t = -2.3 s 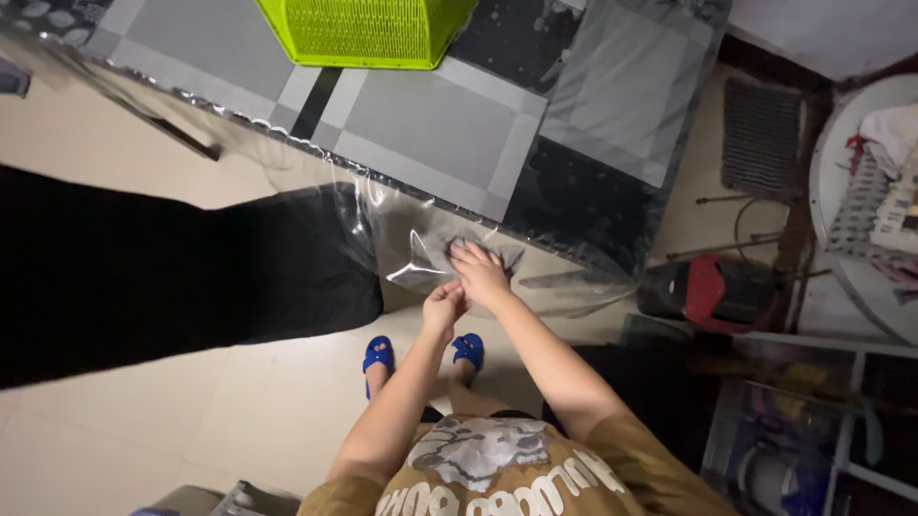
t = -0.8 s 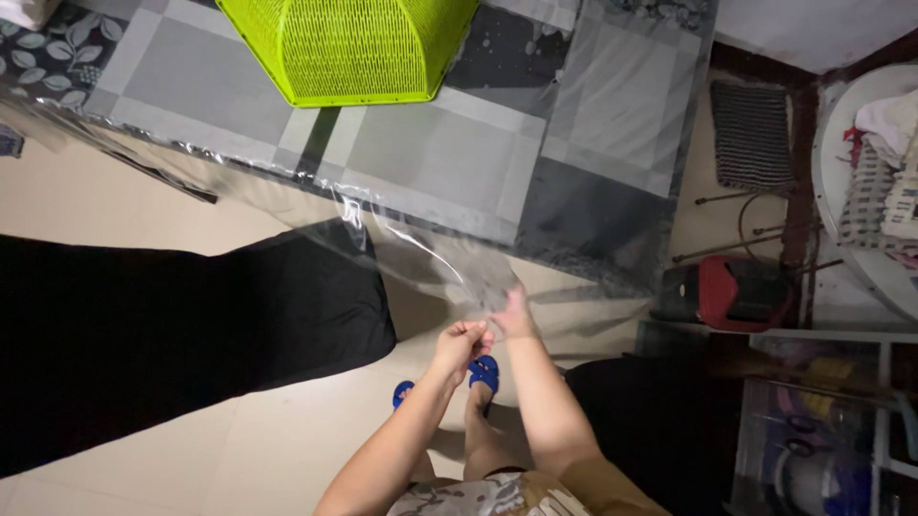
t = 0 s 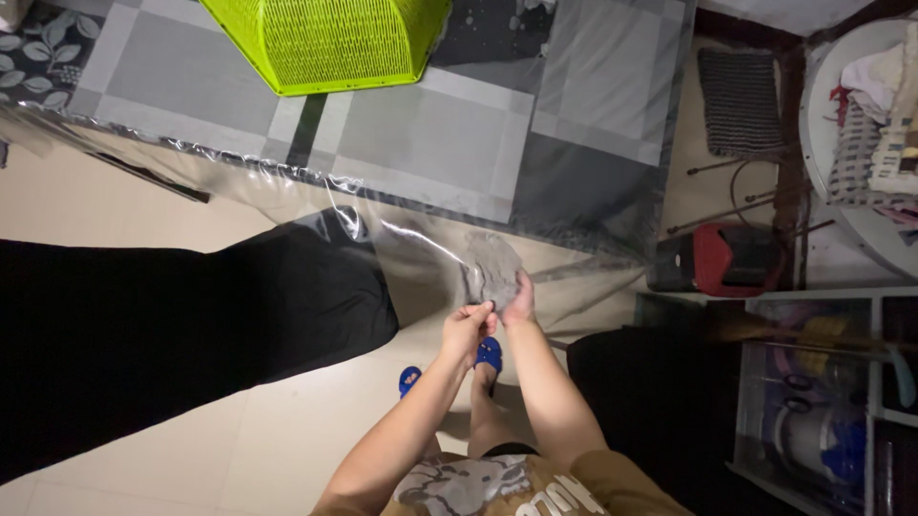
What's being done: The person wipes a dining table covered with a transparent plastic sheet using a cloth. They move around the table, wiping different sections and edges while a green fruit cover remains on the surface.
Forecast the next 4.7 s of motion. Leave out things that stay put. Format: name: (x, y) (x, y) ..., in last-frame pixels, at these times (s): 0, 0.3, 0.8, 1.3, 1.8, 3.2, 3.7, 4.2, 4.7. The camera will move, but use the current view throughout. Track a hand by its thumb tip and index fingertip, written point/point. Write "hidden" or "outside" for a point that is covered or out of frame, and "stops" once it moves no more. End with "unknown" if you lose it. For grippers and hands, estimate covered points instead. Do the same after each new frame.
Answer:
grey wiping cloth: (491, 269) (514, 310) (503, 312) (493, 244) (542, 240) (606, 261) (609, 260) (595, 256) (589, 283)
transparent plastic table sheet: (445, 165) (440, 169) (450, 165) (452, 167) (453, 167) (505, 162) (512, 157) (514, 156) (491, 169)
left hand: (488, 305)/(488, 313) (489, 307)/(485, 311) (490, 301)/(488, 295) (483, 312)/(484, 322) (481, 312)/(476, 319) (601, 273)/(584, 231) (609, 276)/(592, 236) (621, 297)/(603, 240) (531, 318)/(521, 322)
right hand: (521, 270)/(502, 261) (529, 285)/(509, 277) (525, 290)/(505, 288) (525, 246)/(511, 229) (573, 253)/(556, 233) (624, 280)/(606, 256) (632, 277)/(615, 256) (612, 282)/(593, 253) (609, 288)/(598, 266)

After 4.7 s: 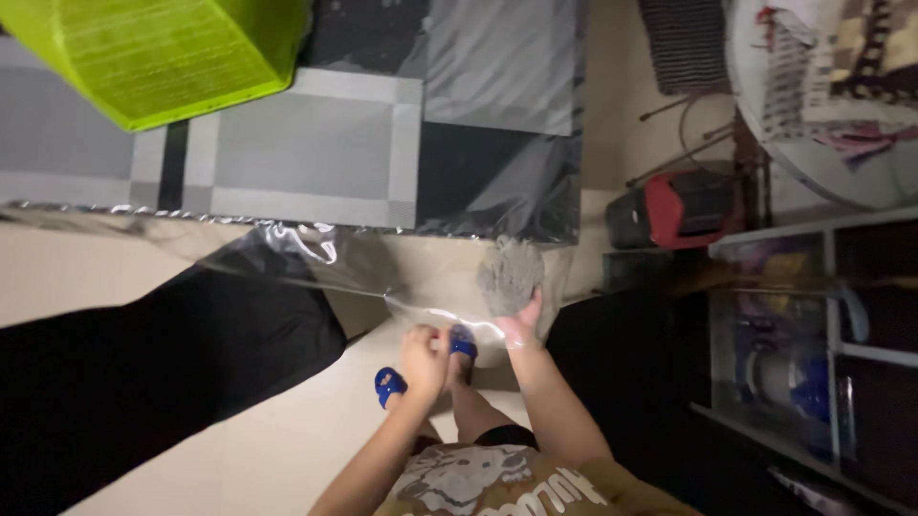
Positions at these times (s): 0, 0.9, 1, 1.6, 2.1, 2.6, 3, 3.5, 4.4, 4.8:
grey wiping cloth: (511, 275) (482, 310) (451, 316) (504, 314) (581, 320) (568, 336) (513, 271) (577, 268) (492, 287) (531, 293)
left hand: (449, 325)/(442, 330) (425, 322)/(426, 328) (423, 322)/(424, 328) (422, 321)/(421, 327) (515, 333)/(516, 330) (527, 334)/(525, 341) stops
right hand: (533, 277)/(517, 256) (495, 324)/(478, 308) (478, 322)/(462, 308) (543, 314)/(529, 297) (619, 333)/(607, 306) (600, 364)/(582, 316) (550, 272)/(518, 270) (601, 262)/(597, 240) (526, 276)/(495, 284) (568, 289)/(550, 279)

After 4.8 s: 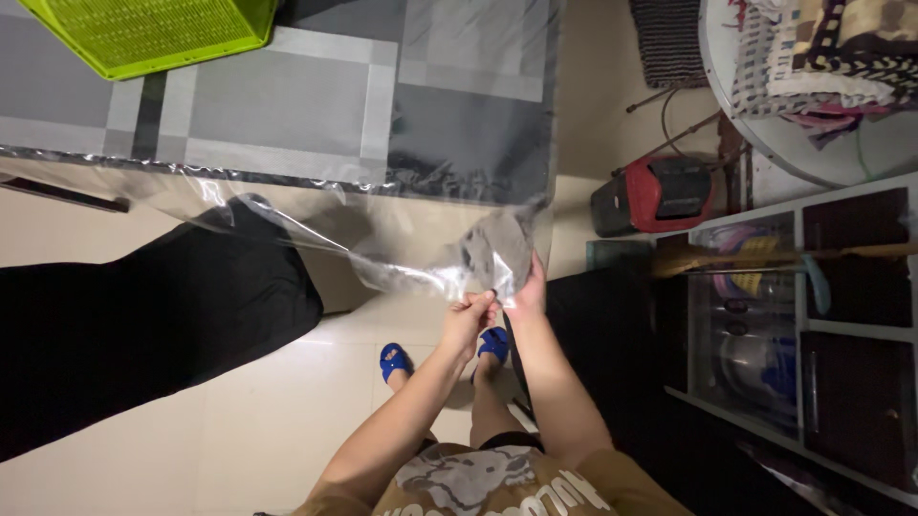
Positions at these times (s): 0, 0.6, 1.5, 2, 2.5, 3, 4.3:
grey wiping cloth: (498, 252) (506, 267) (419, 179) (538, 167) (508, 132) (550, 25) (554, 167)
transparent plastic table sheet: (366, 143) (363, 141) (352, 100) stops
left hand: (491, 293)/(491, 300) (491, 295)/(489, 303) (412, 306)/(415, 305) (405, 286)/(411, 283) (439, 231)/(442, 226) (472, 162)/(472, 158) (495, 235)/(486, 233)
right hand: (533, 249)/(516, 239) (533, 264)/(509, 257) (412, 214)/(422, 202) (517, 166)/(534, 159) (472, 148)/(495, 136) (524, 42)/(548, 38) (551, 156)/(554, 163)

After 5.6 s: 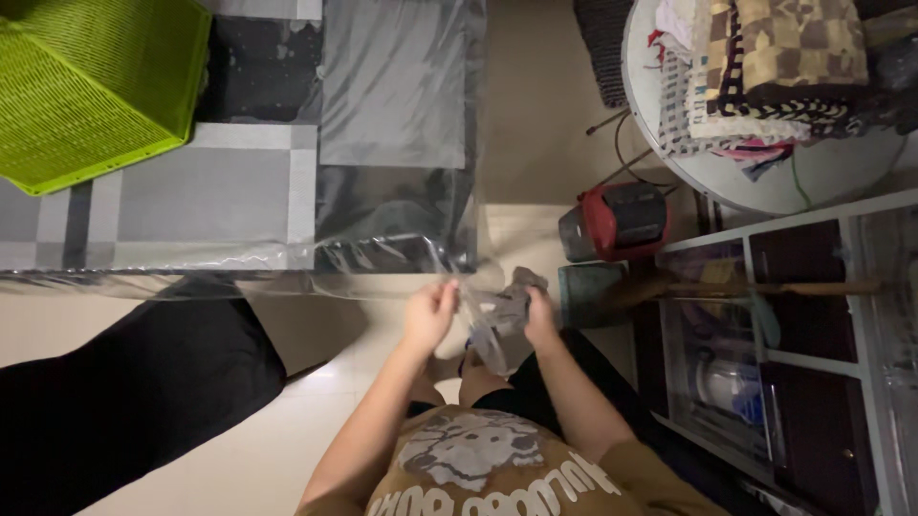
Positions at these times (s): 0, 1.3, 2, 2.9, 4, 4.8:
grey wiping cloth: (514, 301) (485, 240) (435, 194) (543, 230) (498, 119) (383, 13)
transparent plastic table sheet: (323, 186) (313, 170) (325, 171) (348, 175) (329, 147) (322, 148)
left hand: (453, 281)/(453, 298) (435, 275)/(436, 294) (451, 297)/(451, 307) (468, 307)/(447, 313) (438, 245)/(443, 186) (311, 202)/(307, 207)
right hand: (527, 278)/(521, 272) (484, 246)/(486, 250) (466, 217)/(453, 203) (577, 234)/(554, 209) (544, 81)/(523, 79) (356, 56)/(355, 28)

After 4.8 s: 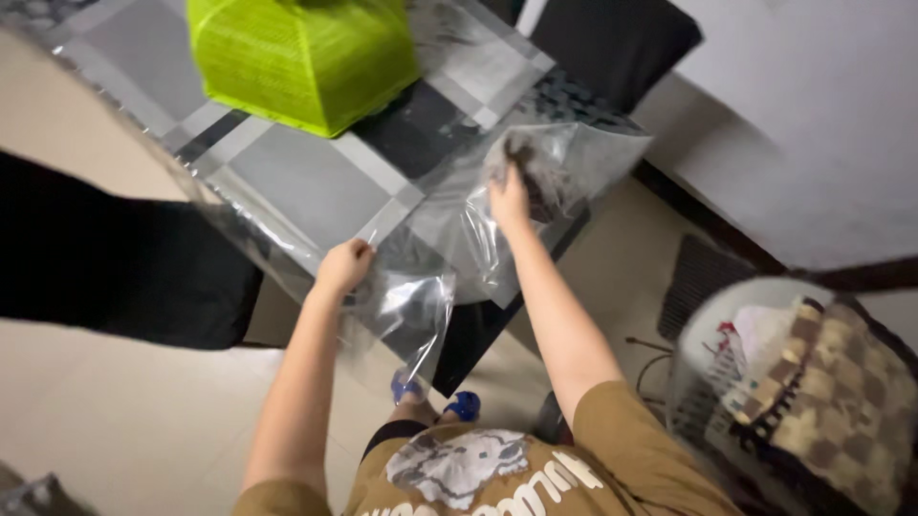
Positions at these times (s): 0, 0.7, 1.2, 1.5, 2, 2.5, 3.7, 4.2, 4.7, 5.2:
grey wiping cloth: (528, 172) (433, 211) (459, 214) stops
transparent plastic table sheet: (416, 201) (418, 180) (429, 176) (455, 151) (452, 167) (458, 162) (544, 86) (547, 84) (539, 93) (519, 111)
black covered dining chair: (614, 46) (614, 46) (614, 46) (614, 46) (614, 46) (614, 46) (606, 30) (590, 19) (605, 11) (599, 18)
left hand: (371, 250)/(366, 249) (351, 267)/(349, 272) (376, 245)/(360, 227) (518, 210)/(516, 198) (589, 222)/(591, 178) (604, 195)/(596, 159) (636, 60)/(632, 58) (630, 55)/(622, 58) (595, 40)/(590, 44) (562, 38)/(559, 42)
right hand: (488, 179)/(503, 161) (398, 249)/(411, 237) (525, 199)/(525, 196) (616, 205)/(592, 223) (648, 181)/(655, 187) (631, 202)/(611, 192) (680, 54)/(702, 47) (670, 1)/(671, 5) (678, 48)/(695, 22) (662, 80)/(658, 77)

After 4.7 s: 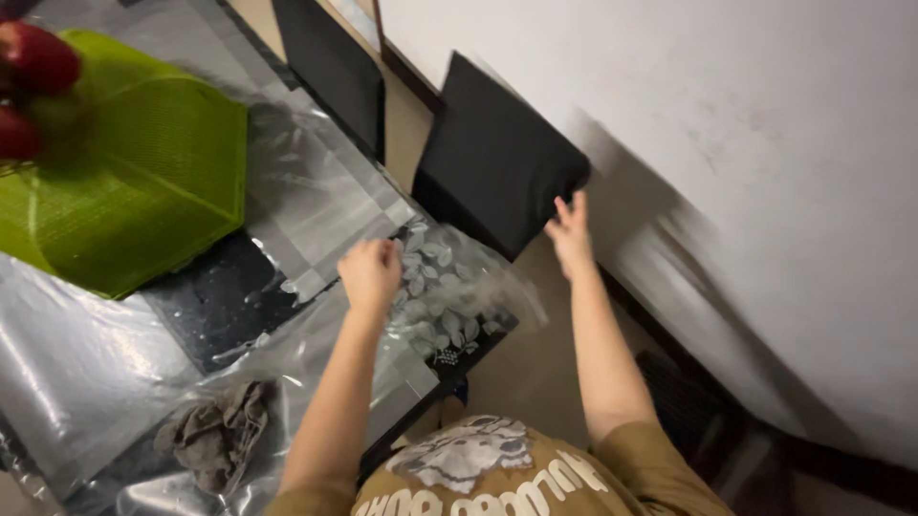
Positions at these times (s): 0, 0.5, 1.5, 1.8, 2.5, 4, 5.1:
grey wiping cloth: (215, 436) (215, 436) (215, 436) (215, 436) (209, 432) (187, 433) (104, 512)
transparent plastic table sheet: (287, 330) (297, 321) (284, 332) (280, 330) (245, 373) (226, 373) (151, 466)
left hand: (395, 249)/(391, 252) (370, 231)/(367, 234) (434, 329)/(437, 314) (443, 352)/(446, 343) (214, 429)/(194, 420) outside outside
right hand: (554, 228)/(579, 197) (526, 267)/(524, 261) (499, 194)/(499, 197) (500, 164)/(501, 175) (290, 357)/(276, 347) (146, 487)/(133, 469) outside

